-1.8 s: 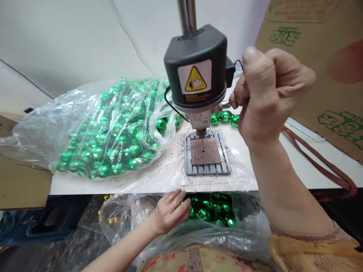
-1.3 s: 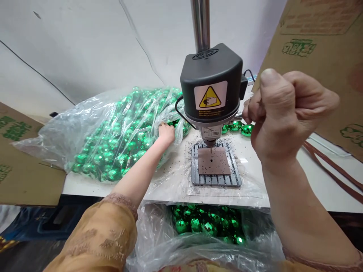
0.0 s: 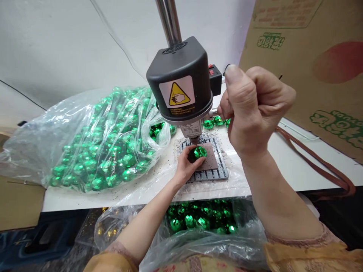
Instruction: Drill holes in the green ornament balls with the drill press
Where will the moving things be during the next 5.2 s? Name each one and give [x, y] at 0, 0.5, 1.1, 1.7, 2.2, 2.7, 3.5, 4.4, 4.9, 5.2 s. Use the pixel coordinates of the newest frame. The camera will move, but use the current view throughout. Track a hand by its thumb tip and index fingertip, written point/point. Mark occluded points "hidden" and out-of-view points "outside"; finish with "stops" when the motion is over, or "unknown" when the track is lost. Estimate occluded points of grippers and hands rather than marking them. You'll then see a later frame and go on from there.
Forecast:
drill press feed lever: [221, 110] [221, 119] [221, 120] [218, 112] [217, 112] [218, 112] [219, 113] [220, 113] [220, 114] [220, 118]
green faceted ornament ball: [199, 153] [200, 154] [200, 154] [194, 162] hidden hidden hidden hidden hidden hidden
green faceted ornament ball: hidden hidden hidden hidden hidden hidden [187, 149] [197, 153] stops
left hand: [205, 157]/[198, 147] [205, 157]/[198, 147] [205, 158]/[198, 148] [200, 166]/[191, 158] [161, 140]/[166, 136] unknown
right hand: [230, 70]/[239, 114] [234, 109]/[242, 141] [228, 131]/[247, 150] [228, 71]/[239, 115] [228, 75]/[240, 118] [230, 77]/[242, 119] [231, 79]/[246, 120] [231, 83]/[239, 120] [229, 84]/[242, 119] [232, 95]/[242, 132]

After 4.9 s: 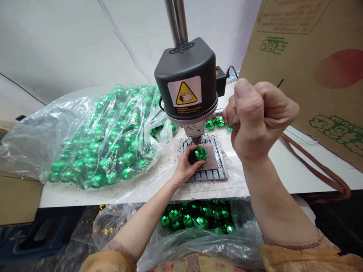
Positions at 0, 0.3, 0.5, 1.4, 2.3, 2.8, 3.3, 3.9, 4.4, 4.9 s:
drill press feed lever: [225, 114] [225, 118] [224, 120] [223, 122] [220, 111] [220, 111] [224, 112] [223, 114] [224, 113] [226, 113]
green faceted ornament ball: hidden hidden hidden hidden hidden hidden hidden [173, 148] [182, 154] [192, 150]
left hand: [205, 161]/[198, 148] [206, 161]/[197, 147] [205, 161]/[197, 148] [205, 161]/[197, 148] [181, 220]/[187, 209] unknown
right hand: [236, 84]/[246, 120] [238, 96]/[246, 132] [239, 107]/[246, 139] [228, 136]/[246, 156] [239, 67]/[245, 110] [235, 72]/[245, 115] [236, 74]/[244, 116] [239, 78]/[245, 119] [237, 79]/[248, 120] [239, 78]/[244, 118]

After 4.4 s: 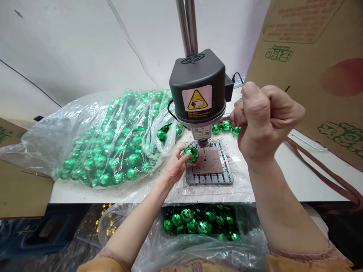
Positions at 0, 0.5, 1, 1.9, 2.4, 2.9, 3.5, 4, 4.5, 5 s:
green faceted ornament ball: [191, 155] [199, 152] [206, 154] [206, 156] [206, 157] [206, 159] [164, 232] stops
green faceted ornament ball: hidden [163, 136] [163, 136] [163, 136] [163, 136] [163, 136] [163, 136] [177, 144] [191, 153] [201, 155]
left hand: [192, 153]/[188, 147] [197, 152]/[193, 146] [208, 160]/[202, 149] [210, 162]/[203, 150] [211, 162]/[203, 151] [210, 161]/[201, 151] [178, 209]/[182, 199] [165, 136]/[168, 133] [194, 154]/[191, 144] [206, 160]/[199, 147]
right hand: [245, 87]/[255, 124] [247, 86]/[252, 122] [246, 86]/[255, 124] [245, 123]/[255, 149] [239, 134]/[252, 154] [241, 89]/[245, 124] [246, 80]/[253, 114] [245, 83]/[253, 120] [246, 82]/[253, 122] [246, 83]/[250, 123]

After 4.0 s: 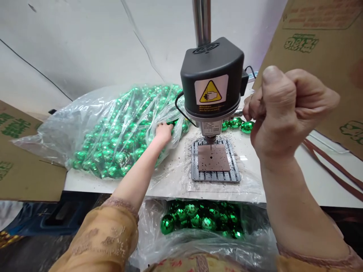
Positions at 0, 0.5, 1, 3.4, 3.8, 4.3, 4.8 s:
drill press feed lever: [246, 112] [248, 112] [250, 110] [247, 123] [250, 112] stops
green faceted ornament ball: [183, 140] [198, 149] [208, 152] [212, 154] [197, 189] hidden hidden
left hand: [171, 131]/[174, 129] [201, 150]/[198, 140] [212, 157]/[206, 144] [219, 159]/[211, 146] [205, 196]/[198, 182] [177, 166]/[186, 162] [174, 134]/[176, 125]
right hand: [266, 73]/[271, 115] [268, 72]/[271, 117] [268, 73]/[268, 118] [258, 125]/[261, 151] [262, 63]/[269, 108] [269, 72]/[267, 112] [266, 76]/[269, 119]

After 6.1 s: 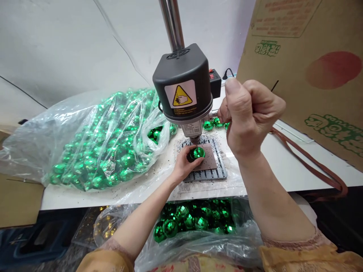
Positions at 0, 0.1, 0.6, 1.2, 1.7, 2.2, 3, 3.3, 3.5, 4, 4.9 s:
drill press feed lever: [220, 113] [220, 113] [219, 120] [220, 122] [220, 124] [217, 114] [215, 114] [216, 113] [216, 114] [218, 115] [220, 113]
green faceted ornament ball: [198, 153] [199, 154] [198, 154] [198, 155] [198, 155] [187, 180] hidden hidden hidden hidden hidden
green faceted ornament ball: hidden hidden hidden hidden hidden hidden hidden hidden hidden [180, 150] [193, 153]
left hand: [203, 157]/[198, 147] [204, 156]/[199, 146] [205, 157]/[198, 147] [204, 157]/[198, 147] [204, 157]/[198, 147] [198, 184]/[192, 173] [155, 139]/[162, 135] [159, 135]/[162, 131] [157, 134]/[160, 127] [176, 144]/[181, 139] [197, 154]/[195, 145]
right hand: [226, 79]/[239, 119] [225, 82]/[238, 121] [232, 109]/[240, 138] [228, 127]/[244, 148] [225, 135]/[241, 153] [229, 74]/[238, 111] [230, 78]/[236, 114] [230, 80]/[240, 116] [228, 81]/[238, 119] [228, 82]/[238, 118] [228, 80]/[235, 120]

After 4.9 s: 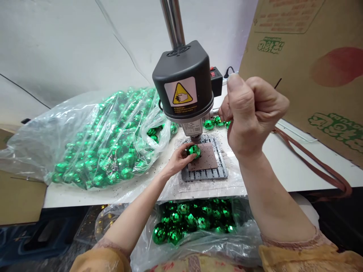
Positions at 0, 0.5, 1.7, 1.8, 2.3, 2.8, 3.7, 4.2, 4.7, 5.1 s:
drill press feed lever: [221, 111] [221, 112] [220, 119] [220, 119] [220, 120] [218, 113] stops
green faceted ornament ball: [194, 152] [198, 153] [200, 154] [200, 153] [199, 153] [193, 169] hidden hidden hidden hidden
green faceted ornament ball: hidden hidden hidden hidden hidden hidden hidden hidden [181, 147] [192, 149]
left hand: [197, 154]/[195, 144] [202, 156]/[197, 147] [205, 157]/[199, 146] [205, 157]/[199, 146] [204, 157]/[199, 147] [200, 173]/[192, 163] unknown
right hand: [230, 77]/[237, 118] [231, 75]/[238, 116] [230, 117]/[246, 142] [230, 121]/[245, 145] [225, 135]/[240, 153] [229, 73]/[240, 114] [233, 77]/[238, 117] [230, 81]/[241, 118] [230, 79]/[239, 117] [231, 81]/[243, 117]

